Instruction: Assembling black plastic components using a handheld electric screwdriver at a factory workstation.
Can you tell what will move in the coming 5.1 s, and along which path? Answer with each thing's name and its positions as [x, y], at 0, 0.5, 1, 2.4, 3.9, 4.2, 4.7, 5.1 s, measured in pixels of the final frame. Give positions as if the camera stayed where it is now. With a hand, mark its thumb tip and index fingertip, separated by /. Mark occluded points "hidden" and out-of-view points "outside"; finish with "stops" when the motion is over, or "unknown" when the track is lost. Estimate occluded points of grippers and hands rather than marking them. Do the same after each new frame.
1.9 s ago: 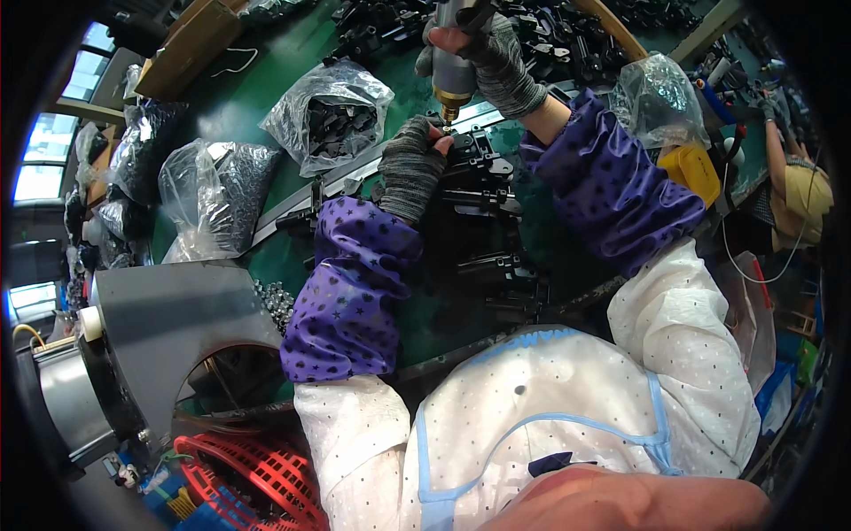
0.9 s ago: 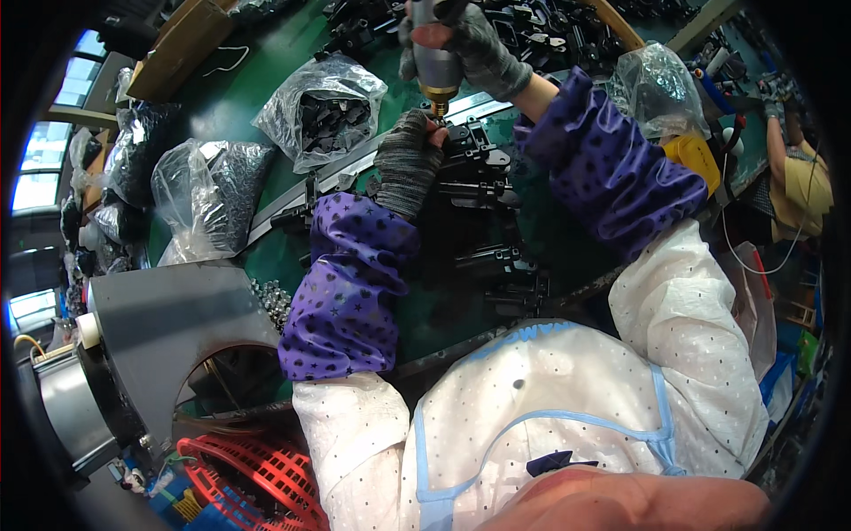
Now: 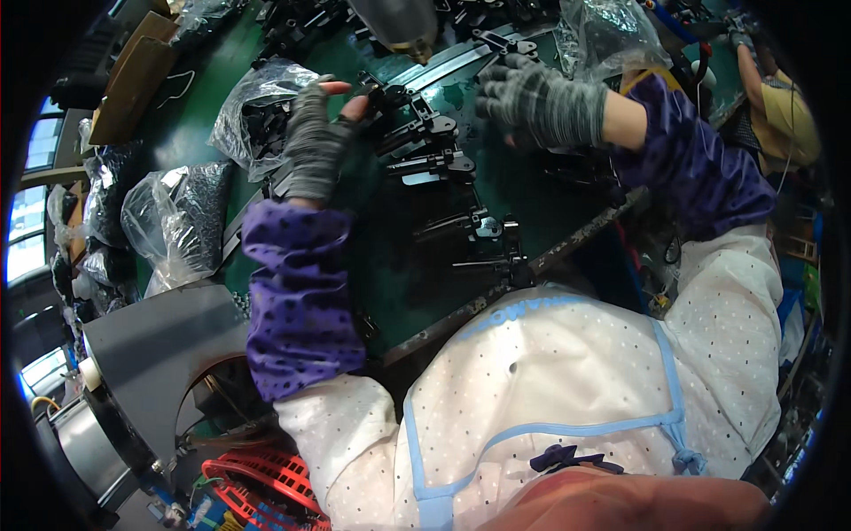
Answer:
silver electric screwdriver: [396, 19] [396, 19] [396, 19] [396, 19] [427, 35] [431, 37] [437, 35] [429, 36]
left hand: [360, 103]/[341, 89] [353, 223]/[343, 207] [416, 132]/[408, 114] [437, 122]/[414, 117] [439, 119]/[423, 116] stops
right hand: [511, 134]/[484, 105] [524, 161]/[516, 146] [545, 136]/[528, 114] [463, 123]/[454, 116] [415, 12]/outside [422, 16]/outside [431, 14]/outside [426, 13]/[407, 6]

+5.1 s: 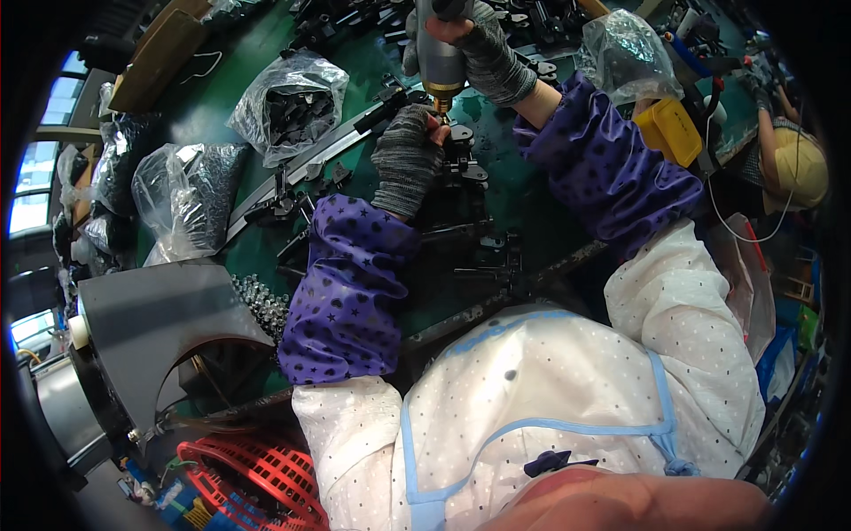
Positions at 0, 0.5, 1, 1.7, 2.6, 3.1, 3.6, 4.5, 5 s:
silver electric screwdriver: [440, 48] [427, 49] [402, 23] [402, 23] [402, 23] [402, 23] [466, 83] [460, 80] [471, 8]
black hinged bracket assembly: [461, 174] [461, 174] [461, 174] [461, 174] [469, 182] [471, 185] [469, 186] [489, 183] [436, 173]
left hand: [445, 128]/[431, 126] [446, 132]/[432, 121] [432, 193]/[427, 164] [347, 180]/[329, 165] [451, 178]/[454, 166] [466, 187]/[458, 176] [468, 176]/[455, 171] [485, 175]/[474, 166] [441, 242]/[459, 211]
right hand: [439, 25]/[422, 17] [417, 32]/[399, 34] [492, 116]/[473, 68] [518, 180]/[510, 170] [471, 153]/[465, 149] [488, 128]/[483, 89] [462, 95]/[451, 56] [446, 98]/[441, 74] [634, 131]/[624, 112]

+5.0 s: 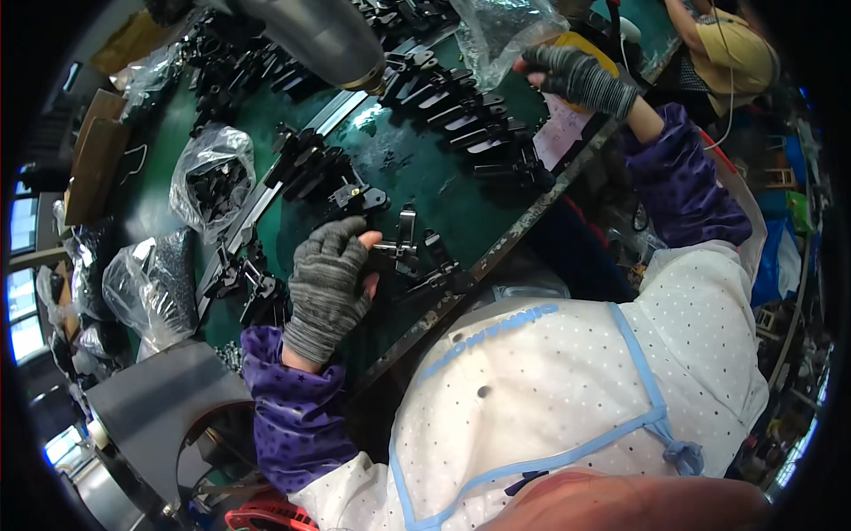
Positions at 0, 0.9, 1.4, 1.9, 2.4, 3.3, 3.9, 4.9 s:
silver electric screwdriver: [319, 37] [319, 37] [319, 37] [319, 37] [319, 37] [388, 122] [402, 134] [197, 163]
black hinged bracket assembly: [396, 250] [399, 246] [399, 246] [399, 246] [411, 233] [415, 234] [415, 235] [382, 238]
left hand: [368, 270]/[370, 236] [252, 244]/[238, 236] [290, 236]/[282, 227] [302, 258]/[294, 236] [401, 245]/[388, 235] [408, 230]/[398, 229] [409, 234]/[394, 231] [429, 301]/[415, 272]
right hand: [526, 82]/[509, 67] [507, 91]/[503, 81] [454, 96]/[440, 86] [391, 171]/[387, 177] [404, 222]/[401, 222] [362, 176]/[331, 139] [366, 204]/[353, 164] [517, 98]/[510, 96]

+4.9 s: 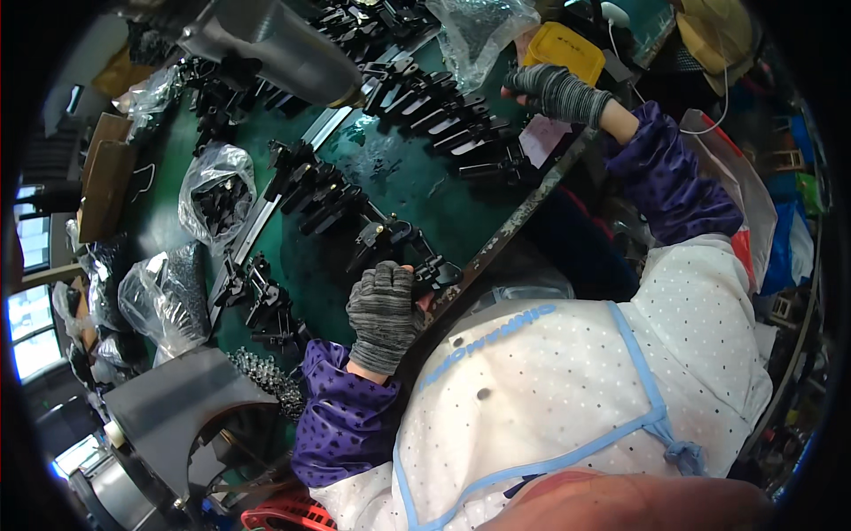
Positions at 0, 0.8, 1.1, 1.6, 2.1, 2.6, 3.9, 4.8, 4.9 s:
silver electric screwdriver: [279, 50] [279, 50] [279, 50] [279, 50] [279, 50] [279, 50] [457, 171] [437, 179] [436, 180]
black hinged bracket assembly: [428, 273] [434, 268] [434, 268] [434, 268] [445, 265] [441, 268] [456, 273] stops
left hand: [427, 298]/[413, 270] [273, 251]/[253, 245] [276, 253]/[263, 237] [348, 273]/[329, 265] [433, 271]/[422, 263] [436, 283]/[427, 276] [442, 271]/[431, 272] stops
right hand: [511, 95]/[505, 94] [519, 115]/[513, 107] [516, 104]/[512, 96] [463, 160]/[454, 154] [438, 252]/[433, 251] [412, 241]/[396, 216] [417, 275]/[376, 214] [417, 270]/[357, 217] [412, 274]/[356, 219]

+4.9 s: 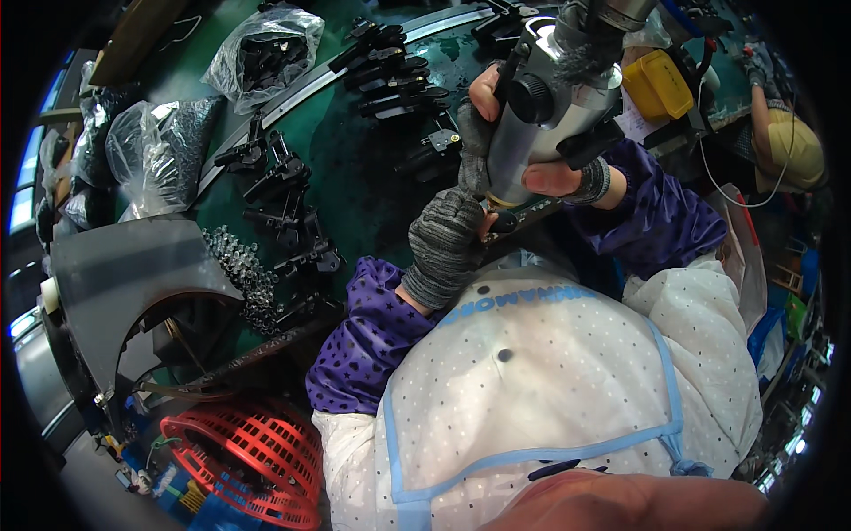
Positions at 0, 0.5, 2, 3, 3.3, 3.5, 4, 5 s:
silver electric screwdriver: [540, 117] [514, 110] outside outside outside outside outside outside
left hand: [493, 217]/[484, 211] [491, 215]/[485, 198] [417, 27]/[411, 10] [445, 238]/[450, 215] [352, 74]/[339, 56] [382, 65]/[367, 47] [317, 42]/[297, 23] [354, 102]/[338, 84]
right hand: [518, 184]/[469, 106] [521, 172]/[431, 110] [522, 1]/outside [386, 64]/[386, 29] [547, 76]/[546, 60] [542, 80]/[537, 72] [522, 67]/[519, 59] outside

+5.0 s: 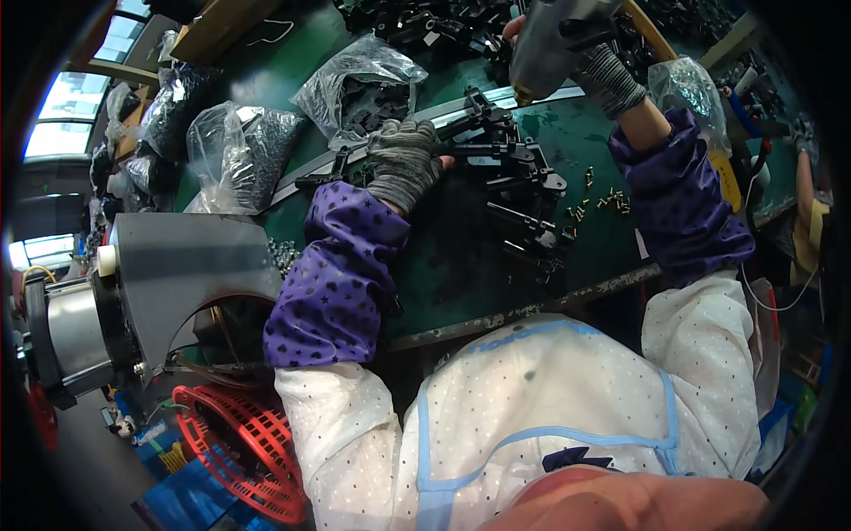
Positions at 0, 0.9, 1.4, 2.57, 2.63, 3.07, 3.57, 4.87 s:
silver electric screwdriver: [552, 42] [492, 48] [492, 48] [466, 40] [462, 38] [462, 35] [473, 52] [463, 56]
left hand: [437, 159]/[425, 139] [445, 126]/[437, 110] [479, 125]/[471, 109] [489, 120]/[476, 115] [492, 120]/[480, 114] [485, 119]/[472, 111] [460, 8]/outside [456, 23]/[439, 18]
right hand: [518, 33]/[502, 36] [520, 99]/[516, 96] [487, 107]/[482, 97] [453, 29]/[437, 19] [454, 31]/[437, 23] [449, 37]/[438, 28] [426, 36]/outside [435, 29]/outside

